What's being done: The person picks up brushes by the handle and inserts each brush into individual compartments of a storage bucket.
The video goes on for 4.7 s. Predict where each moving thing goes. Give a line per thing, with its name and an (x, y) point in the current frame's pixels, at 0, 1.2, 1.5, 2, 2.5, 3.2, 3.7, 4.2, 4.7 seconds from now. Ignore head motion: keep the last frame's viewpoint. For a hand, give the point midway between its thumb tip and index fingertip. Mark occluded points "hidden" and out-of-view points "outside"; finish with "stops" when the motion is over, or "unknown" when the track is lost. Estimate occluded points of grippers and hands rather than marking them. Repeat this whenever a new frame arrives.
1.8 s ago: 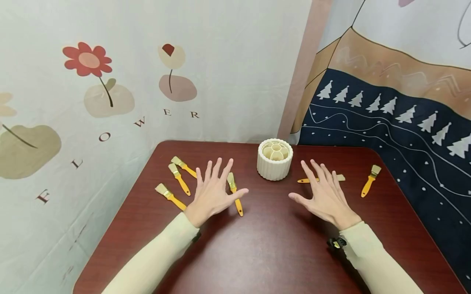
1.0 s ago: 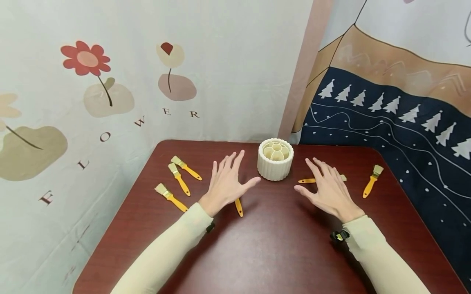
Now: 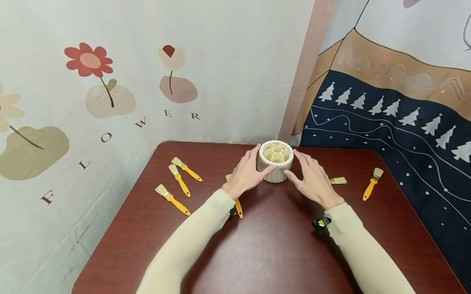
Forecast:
white ribbed compartment bucket: (275, 161) (273, 164) (271, 167) (269, 173) (268, 180) (269, 185) stops
left hand: (261, 155) (260, 159) (259, 163) (255, 168) (255, 176) (256, 181) stops
right hand: (284, 161) (282, 163) (281, 167) (279, 175) (279, 183) (280, 188) (281, 188) (292, 182) (310, 179)

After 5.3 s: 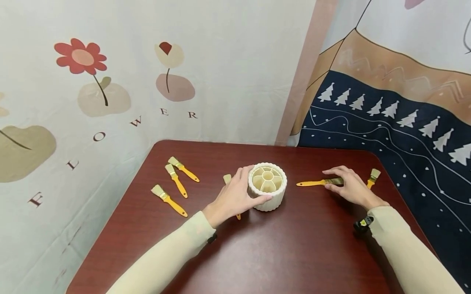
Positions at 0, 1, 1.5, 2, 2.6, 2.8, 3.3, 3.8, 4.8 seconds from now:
yellow-handled paintbrush: (320, 183) (316, 184) (310, 178) (312, 173) (310, 167) (309, 167) (309, 165) (310, 162) (301, 164)
right hand: (319, 180) (317, 185) (310, 181) (311, 175) (310, 167) (309, 165) (307, 164) (305, 159) (298, 161)

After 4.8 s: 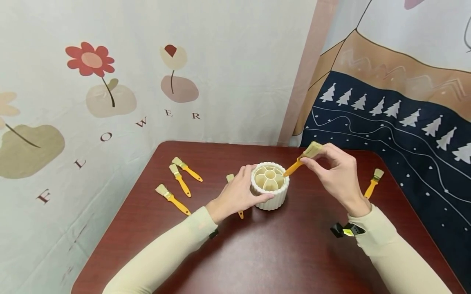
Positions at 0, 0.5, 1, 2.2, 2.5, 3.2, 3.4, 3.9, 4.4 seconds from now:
yellow-handled paintbrush: (302, 160) (291, 165) (283, 169) (270, 184) (270, 184) stops
right hand: (299, 159) (289, 164) (278, 169) (266, 183) (265, 186) (265, 188) stops

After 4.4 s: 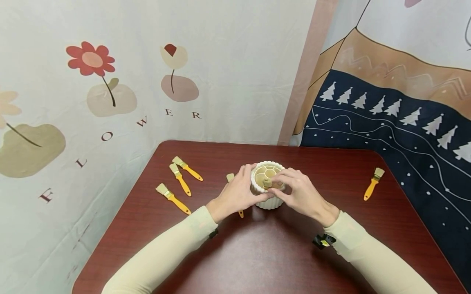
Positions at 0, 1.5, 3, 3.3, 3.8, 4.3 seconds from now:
right hand: (263, 189) (269, 185) (306, 169) (314, 168) (327, 169) (344, 168)

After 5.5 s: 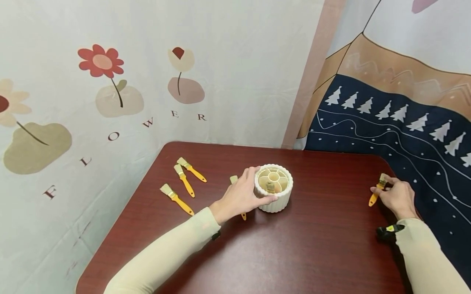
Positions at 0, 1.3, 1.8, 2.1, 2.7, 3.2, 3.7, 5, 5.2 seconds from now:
yellow-handled paintbrush: (378, 189) (377, 182) (376, 181) (376, 181) (372, 181) (360, 178) (348, 177) (319, 173) (317, 173)
right hand: (377, 183) (372, 183) (372, 183) (370, 181) (362, 175) (352, 169) (340, 168) (311, 169) (309, 170)

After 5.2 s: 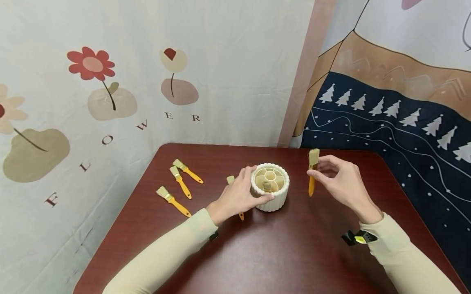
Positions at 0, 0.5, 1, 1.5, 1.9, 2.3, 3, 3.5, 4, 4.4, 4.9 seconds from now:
yellow-handled paintbrush: (313, 171) (309, 171) (303, 170) (295, 169) (292, 169) (287, 174) (286, 178) (284, 180) stops
right hand: (305, 169) (302, 171) (296, 171) (290, 169) (285, 171) (280, 174) (280, 181) (278, 184) stops

